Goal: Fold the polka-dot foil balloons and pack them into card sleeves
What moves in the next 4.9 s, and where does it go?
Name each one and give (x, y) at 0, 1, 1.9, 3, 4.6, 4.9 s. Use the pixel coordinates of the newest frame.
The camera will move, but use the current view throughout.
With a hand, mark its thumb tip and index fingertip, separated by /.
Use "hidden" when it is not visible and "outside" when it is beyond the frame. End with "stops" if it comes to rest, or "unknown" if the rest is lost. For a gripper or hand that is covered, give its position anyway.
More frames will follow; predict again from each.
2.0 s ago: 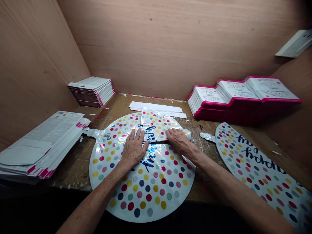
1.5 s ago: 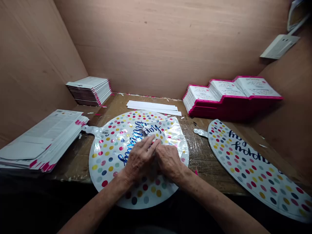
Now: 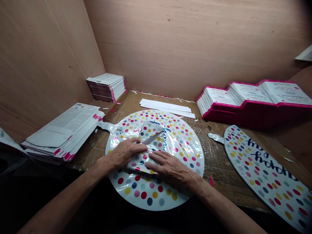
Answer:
polka-dot foil balloon: (149, 148) (143, 142) (145, 150) (145, 155) (146, 152) (150, 150)
white printed card sleeve: (66, 126) (66, 126) (66, 126) (72, 122) (132, 120) (137, 128)
left hand: (135, 151)/(146, 149) (140, 138)/(133, 128) (136, 136)/(128, 128) (102, 128)/(96, 133) (137, 145)/(125, 133) (137, 145)/(136, 144)
right hand: (156, 169)/(146, 164) (143, 126)/(145, 123) (144, 145)/(147, 146) (146, 143)/(149, 148) (151, 133)/(153, 138) (151, 173)/(147, 158)

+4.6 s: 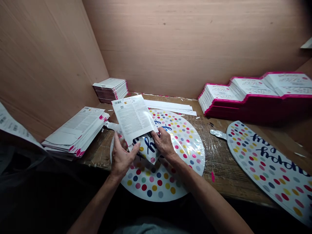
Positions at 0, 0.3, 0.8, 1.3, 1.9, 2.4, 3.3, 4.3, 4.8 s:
white printed card sleeve: (134, 119) (139, 126) (142, 124) (151, 134) (171, 146) (173, 155) (182, 156) (164, 136) (126, 103)
left hand: (139, 141)/(128, 131) (138, 140)/(138, 141) (127, 131)/(153, 129) (142, 137)/(155, 135) (173, 153)/(174, 143) (173, 159)/(176, 150) (180, 192)/(178, 177) (169, 151)/(165, 149) (116, 109)/(115, 115)
right hand: (152, 130)/(154, 135) (151, 166)/(147, 152) (154, 165)/(143, 156) (144, 154)/(141, 141) (184, 168)/(179, 165) (181, 171)/(179, 171) (194, 192)/(188, 183) (167, 162)/(169, 155) (132, 164)/(132, 164)

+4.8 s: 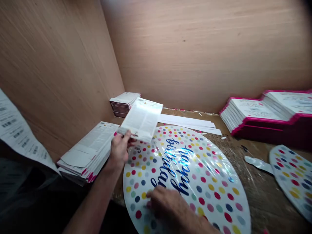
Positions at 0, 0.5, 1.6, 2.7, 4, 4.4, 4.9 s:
polka-dot foil balloon: (181, 174) (181, 174) (176, 176) (185, 179) (206, 185) (217, 190) (201, 183)
white printed card sleeve: (141, 119) (126, 96) stops
left hand: (132, 128)/(131, 135) (134, 132)/(133, 128) (139, 185)/(143, 179) (135, 140)/(138, 145) outside outside (191, 193)/(184, 163)
right hand: (150, 201)/(149, 200) (210, 144)/(218, 151) (132, 148)/(134, 148) (144, 142)/(145, 149) (178, 140)/(175, 132) outside/(232, 198) (234, 226)/(212, 203)

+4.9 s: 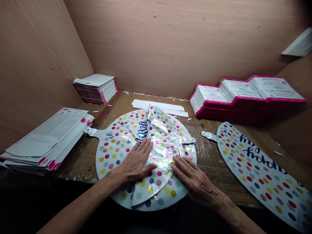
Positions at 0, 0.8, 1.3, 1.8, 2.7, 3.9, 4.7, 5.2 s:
polka-dot foil balloon: (163, 155) (165, 130) (162, 127) (162, 127) (150, 155) (148, 147) (143, 156) (140, 170)
left hand: (157, 164)/(154, 142) (143, 143)/(144, 143) (142, 128)/(138, 119) (153, 135)/(148, 126) (137, 165)/(140, 158) (134, 157)/(141, 152) (131, 144)/(128, 141) (70, 143)/(65, 141)
right hand: (185, 180)/(172, 168) (172, 124)/(175, 128) (182, 128)/(184, 135) (173, 137)/(167, 133) (166, 173)/(159, 154) (161, 148)/(160, 156) (141, 149)/(140, 144) (137, 155)/(147, 158)

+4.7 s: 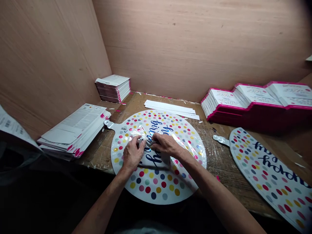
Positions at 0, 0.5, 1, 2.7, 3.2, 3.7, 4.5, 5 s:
polka-dot foil balloon: (155, 153) (153, 165) (160, 166) (157, 156) (162, 163) hidden hidden hidden
white printed card sleeve: (74, 124) (77, 123) (95, 124) (144, 125) (142, 129) (153, 140) (172, 163) (176, 163)
left hand: (145, 140)/(141, 138) (92, 135)/(87, 133) (118, 131)/(114, 135) (148, 145)/(140, 139) (130, 140)/(163, 139) (142, 143)/(165, 144) (171, 159)/(171, 148) (177, 162)/(175, 149)
right hand: (153, 146)/(152, 141) (150, 151)/(159, 154) (157, 151)/(164, 155) (161, 140)/(161, 138) (168, 174)/(158, 166) (160, 174)/(154, 163) (176, 176)/(175, 176) (189, 202)/(197, 200)

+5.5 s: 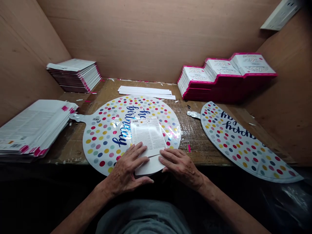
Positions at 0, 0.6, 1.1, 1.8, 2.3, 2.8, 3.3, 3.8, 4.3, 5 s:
polka-dot foil balloon: (129, 132) (129, 132) (129, 132) (129, 132) (129, 132) (137, 134) (134, 135) (128, 136) (139, 136) (138, 135)
white printed card sleeve: (148, 142) (157, 140) (133, 126) (86, 88) (69, 65) stops
left hand: (150, 178)/(150, 162) (147, 150)/(141, 148) (129, 135)/(127, 135) (61, 88)/(64, 94) (87, 130)/(80, 140) unknown
right hand: (162, 170)/(159, 160) (167, 165)/(165, 156) (139, 147)/(140, 141) (89, 153)/(95, 154) (96, 142)/(104, 145) (82, 131)/(84, 130) (96, 126)/(95, 131) (134, 116)/(136, 121) (136, 129)/(138, 125) (157, 151)/(147, 143)

